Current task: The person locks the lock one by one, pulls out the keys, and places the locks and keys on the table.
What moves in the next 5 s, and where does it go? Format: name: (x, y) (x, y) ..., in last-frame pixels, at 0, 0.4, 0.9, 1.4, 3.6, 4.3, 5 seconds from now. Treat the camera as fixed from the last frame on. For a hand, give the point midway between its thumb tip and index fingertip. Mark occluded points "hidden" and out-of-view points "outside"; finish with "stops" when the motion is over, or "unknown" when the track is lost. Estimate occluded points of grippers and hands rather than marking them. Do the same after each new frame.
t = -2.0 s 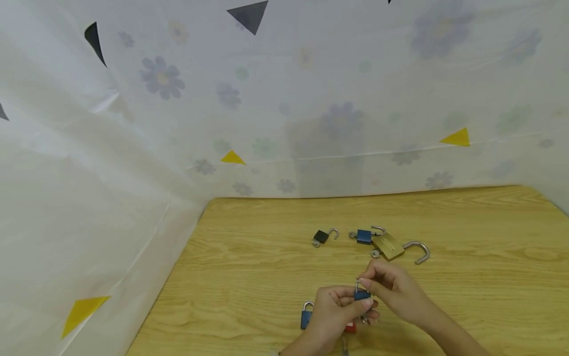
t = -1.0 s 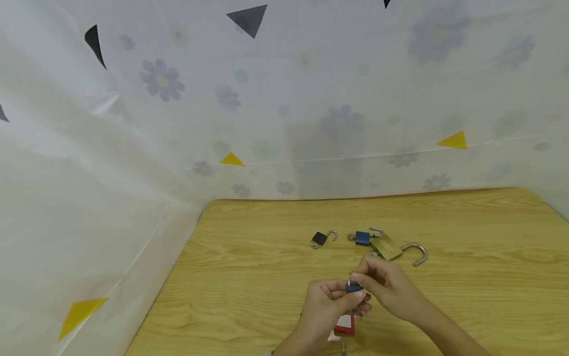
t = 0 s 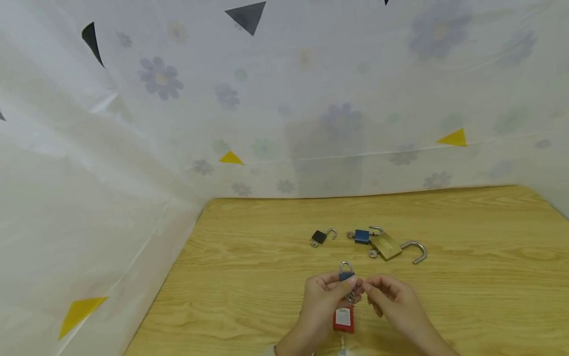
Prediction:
small blue padlock: (347, 275) (348, 276) (348, 277) (347, 275) (344, 291) (381, 309) (384, 313)
small silver key: (351, 298) (352, 299) (351, 301) (352, 300) (390, 349) stops
left hand: (360, 277) (360, 279) (360, 278) (359, 275) (354, 291) (389, 310) (382, 312)
right hand: (367, 284) (356, 297) (356, 300) (358, 304) unknown

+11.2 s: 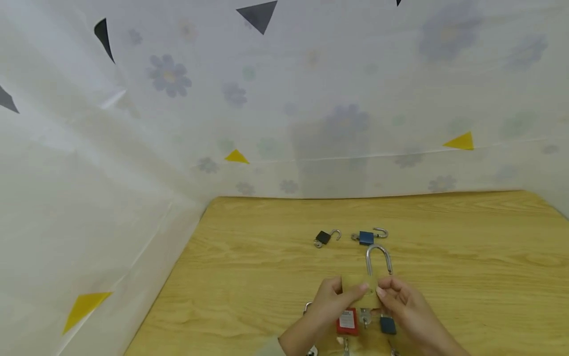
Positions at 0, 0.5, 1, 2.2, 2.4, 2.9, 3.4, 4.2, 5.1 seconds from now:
large brass padlock: (361, 289) (361, 294) (363, 292) (378, 308) (379, 308) (382, 309) (383, 313) (386, 320) (390, 327)
large silver key: (365, 315) (366, 322) (368, 320) (379, 334) (380, 336) (383, 338) (383, 342) (384, 348) (388, 355)
left hand: (370, 283) (372, 288) (376, 289) (392, 304) (392, 305) (394, 304) (394, 308) (398, 317) (401, 326)
right hand: (375, 290) (376, 291) (382, 283) (379, 266) (379, 264) (379, 260) (380, 261) (392, 278) (393, 285)

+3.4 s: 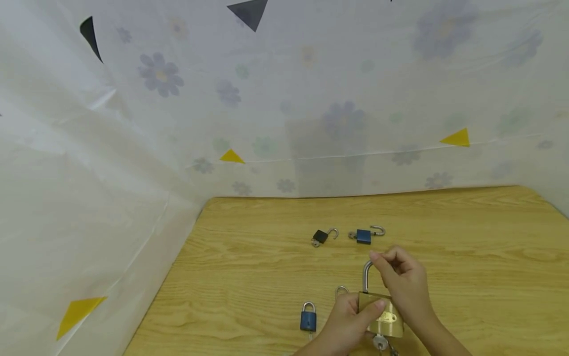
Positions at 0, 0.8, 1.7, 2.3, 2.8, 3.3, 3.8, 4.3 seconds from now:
large brass padlock: (380, 312) (384, 320) (388, 327) (385, 321) (385, 315) (370, 288) (363, 279) (364, 281)
large silver key: (380, 342) (382, 348) (386, 355) (383, 351) (385, 346) (376, 317) (370, 307) (371, 311)
left hand: (392, 308) (395, 317) (399, 325) (396, 313) (394, 306) (379, 280) (370, 269) (370, 272)
right hand: (378, 261) (390, 277) (390, 285) (383, 276) (389, 259) (375, 294) (369, 306) (370, 313)

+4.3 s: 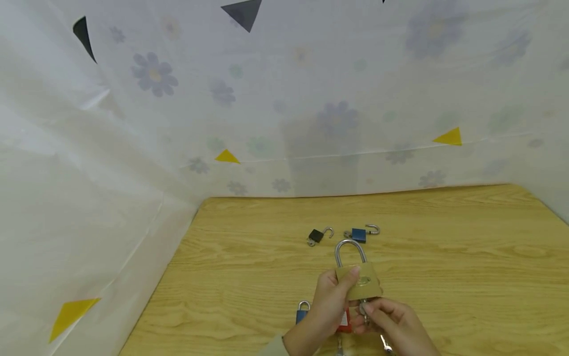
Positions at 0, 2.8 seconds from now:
large brass padlock: (358, 279) (342, 277)
left hand: (364, 270) (345, 263)

